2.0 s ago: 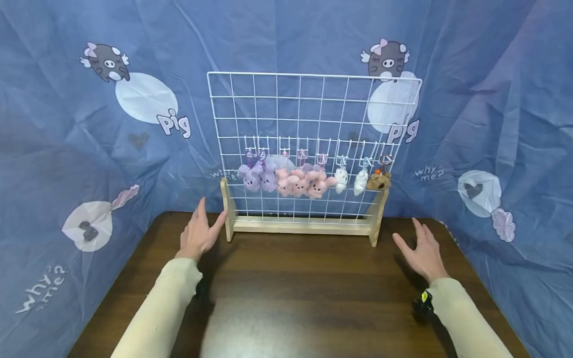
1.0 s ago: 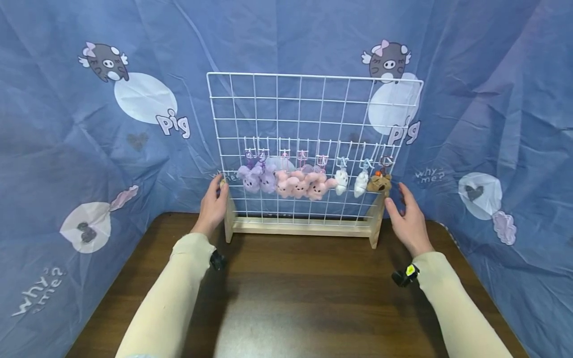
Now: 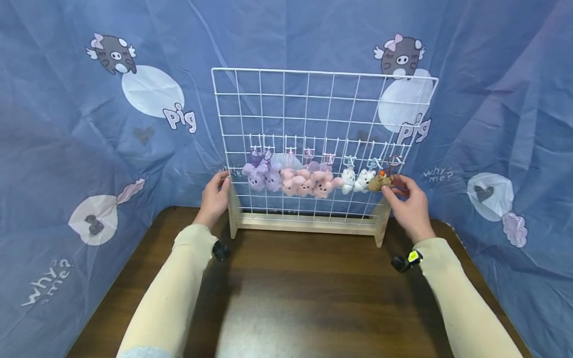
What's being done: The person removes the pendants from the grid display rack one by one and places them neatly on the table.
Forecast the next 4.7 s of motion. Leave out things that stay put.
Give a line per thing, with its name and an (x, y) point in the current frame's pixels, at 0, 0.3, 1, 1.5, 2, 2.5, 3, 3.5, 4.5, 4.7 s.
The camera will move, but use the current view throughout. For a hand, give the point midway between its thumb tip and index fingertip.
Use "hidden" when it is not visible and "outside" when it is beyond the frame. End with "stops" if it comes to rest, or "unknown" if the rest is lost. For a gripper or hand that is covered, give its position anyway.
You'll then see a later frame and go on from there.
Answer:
brown plush capybara pendant: (381, 182) (380, 183) (380, 185) (383, 186) (387, 185) (391, 185) (395, 185) (391, 197) (372, 229) (367, 237)
right hand: (380, 181) (380, 179) (376, 180) (377, 181) (381, 179) (386, 181) (389, 182) (387, 193) (366, 227) (363, 235)

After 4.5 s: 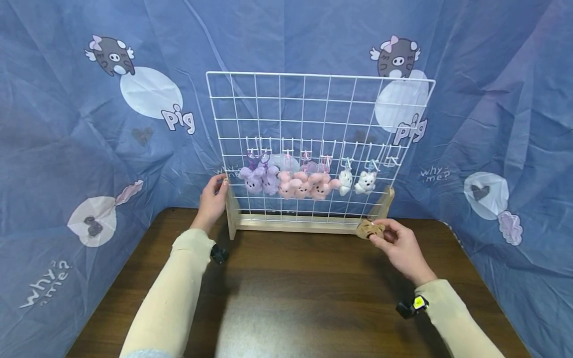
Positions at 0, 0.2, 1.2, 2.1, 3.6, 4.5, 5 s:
brown plush capybara pendant: (370, 230) (364, 238) (357, 269) stops
right hand: (364, 228) (360, 236) (353, 263) (354, 257) (363, 196) (360, 183) (361, 181)

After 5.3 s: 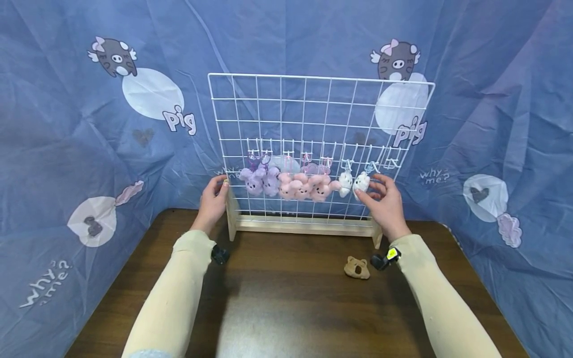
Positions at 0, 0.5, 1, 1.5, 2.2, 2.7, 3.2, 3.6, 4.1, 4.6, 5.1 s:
white plush bear pendant: (362, 184) (366, 188) (368, 189) (371, 188) (372, 193) (360, 206) (349, 215) (340, 227) (332, 238) (328, 249) (323, 257)
right hand: (359, 182) (360, 183) (361, 185) (363, 184) (364, 191) (353, 202) (341, 210) (333, 221) (326, 230) (323, 241) (318, 248)

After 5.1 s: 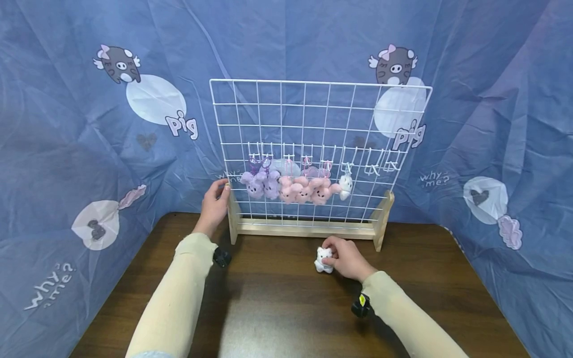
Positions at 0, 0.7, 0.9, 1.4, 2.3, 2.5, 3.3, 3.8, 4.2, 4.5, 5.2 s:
right hand: (318, 251) (316, 258) (316, 259) (318, 251) (344, 205) (346, 195) (343, 183) (345, 180) (343, 174) stops

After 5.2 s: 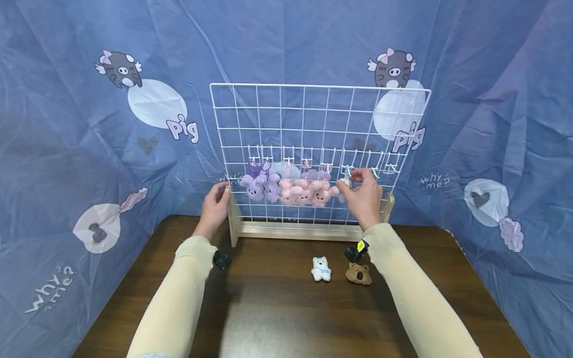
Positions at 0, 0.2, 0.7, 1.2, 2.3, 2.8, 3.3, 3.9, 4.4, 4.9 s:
white plush bear pendant: (343, 191) (343, 191) (342, 193) (342, 196) (332, 214) (316, 227) (302, 241) (298, 250) (296, 256) (294, 264)
right hand: (339, 177) (339, 177) (337, 181) (341, 183) (329, 198) (314, 212) (301, 226) (297, 234) (295, 239) (292, 247)

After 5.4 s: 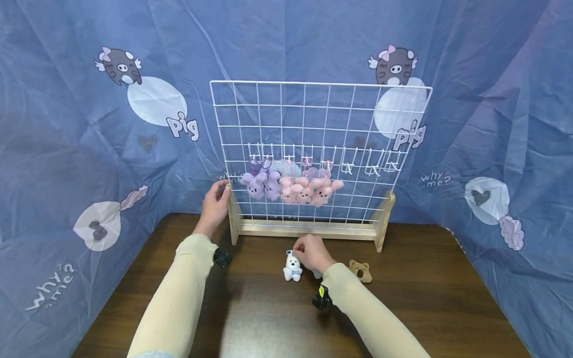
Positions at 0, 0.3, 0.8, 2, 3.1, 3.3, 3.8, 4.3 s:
right hand: (291, 249) (291, 249) (299, 235) (325, 187) (319, 179) (319, 179) (318, 181) (319, 184)

